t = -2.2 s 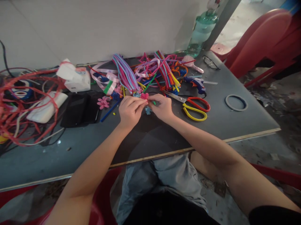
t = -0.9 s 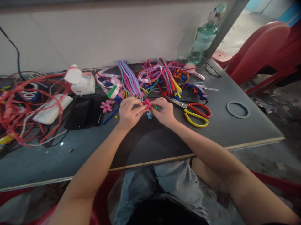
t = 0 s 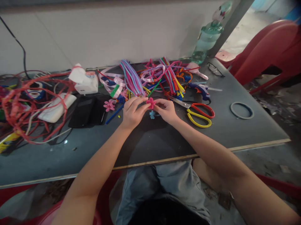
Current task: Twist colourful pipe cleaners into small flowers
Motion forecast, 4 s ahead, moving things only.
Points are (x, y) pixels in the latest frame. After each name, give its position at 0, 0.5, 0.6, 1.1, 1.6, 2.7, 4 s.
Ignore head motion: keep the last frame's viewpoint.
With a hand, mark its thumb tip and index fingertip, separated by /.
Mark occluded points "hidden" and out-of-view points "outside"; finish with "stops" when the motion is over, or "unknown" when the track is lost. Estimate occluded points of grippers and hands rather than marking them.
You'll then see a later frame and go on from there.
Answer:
hot pink pipe cleaner flower: (151, 103) (151, 105) (152, 105) (150, 103) (148, 103) (149, 103) (151, 110)
left hand: (149, 106)/(150, 103) (150, 108)/(150, 106) (150, 108)/(150, 106) (149, 105)/(149, 103) (147, 102)/(146, 103) (149, 103)/(148, 104) (153, 109)/(150, 109)

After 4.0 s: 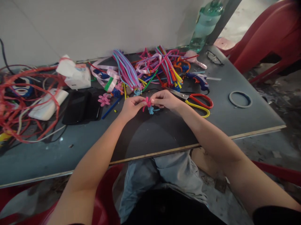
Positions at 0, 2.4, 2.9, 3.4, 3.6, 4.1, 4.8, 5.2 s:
black smartphone: (77, 108) (80, 107) (83, 105) (89, 105) (83, 104) stops
left hand: (149, 101)/(147, 102) (92, 99)/(77, 101) (92, 99)/(73, 100) (98, 92)/(76, 84) (135, 96)/(135, 89) (143, 102)/(145, 101) (146, 101)/(146, 102) (149, 102)/(147, 99)
right hand: (149, 99)/(149, 103) (144, 99)/(145, 103) (145, 99)/(144, 102) (145, 99)/(144, 103) (144, 97)/(143, 101) (143, 97)/(145, 103) (148, 99)/(148, 106) (145, 93)/(145, 100)

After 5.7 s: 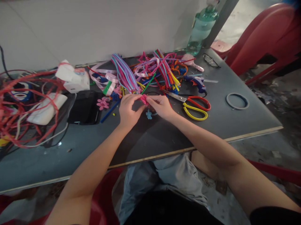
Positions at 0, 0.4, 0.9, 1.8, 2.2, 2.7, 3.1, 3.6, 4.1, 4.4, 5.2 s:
left hand: (146, 104)/(142, 96) (142, 100)/(141, 100) (143, 104)/(142, 106) (143, 102)/(143, 100) (142, 100)/(142, 102) (143, 105)/(142, 106) (142, 105)/(142, 107) (143, 104)/(143, 107) (142, 101)/(142, 100) (143, 103)/(143, 104) (143, 103)/(142, 105)
right hand: (144, 97)/(142, 104) (145, 102)/(142, 102) (146, 104)/(143, 102) (145, 103)/(143, 102) (145, 102)/(142, 102) (147, 105)/(142, 104) (145, 105)/(146, 106) (146, 105)/(147, 106) (145, 103)/(148, 105) (147, 104)/(150, 105) (147, 106)/(150, 106)

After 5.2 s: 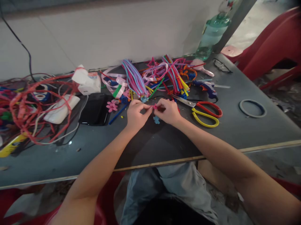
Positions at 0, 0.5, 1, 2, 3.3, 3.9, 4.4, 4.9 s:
hot pink pipe cleaner flower: (155, 108) (156, 105) (155, 106) (158, 110) (150, 104) (150, 106) (152, 108) (150, 103)
right hand: (155, 109)/(158, 110) (154, 106)/(159, 108) (152, 105)/(154, 110) (152, 109)/(158, 111) (154, 106)/(149, 102) (152, 107)/(151, 107) (151, 108)/(152, 109) (154, 106)/(150, 99)

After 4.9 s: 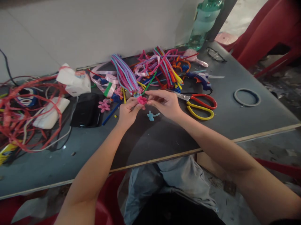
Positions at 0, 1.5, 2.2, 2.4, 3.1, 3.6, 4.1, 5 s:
hot pink pipe cleaner flower: (142, 101) (148, 100) (149, 99) (148, 100) (149, 103) (148, 99) (147, 101) (148, 109)
left hand: (144, 103)/(145, 109) (145, 101)/(143, 103) (146, 101)/(144, 101) (145, 100)/(144, 100) (148, 102)/(147, 103) (146, 101)/(144, 100) (145, 101)/(144, 101) (147, 108)/(148, 107)
right hand: (145, 103)/(142, 97) (146, 100)/(145, 101) (146, 99)/(145, 100) (147, 100)/(146, 101) (144, 103)/(146, 105) (145, 99)/(146, 99) (146, 101)/(145, 102) (143, 111)/(147, 112)

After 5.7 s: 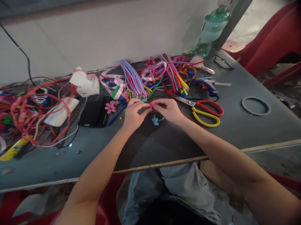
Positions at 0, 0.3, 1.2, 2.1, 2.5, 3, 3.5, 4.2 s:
hot pink pipe cleaner flower: (153, 106) (154, 111) (153, 105) (152, 105) (153, 107) (155, 113) (154, 113) (154, 105)
right hand: (152, 106)/(149, 106) (151, 108)/(152, 113) (153, 105)/(150, 106) (150, 103)/(152, 106) (154, 106)/(150, 107) (154, 112)/(154, 116) (151, 110)/(151, 112) (152, 105)/(152, 104)

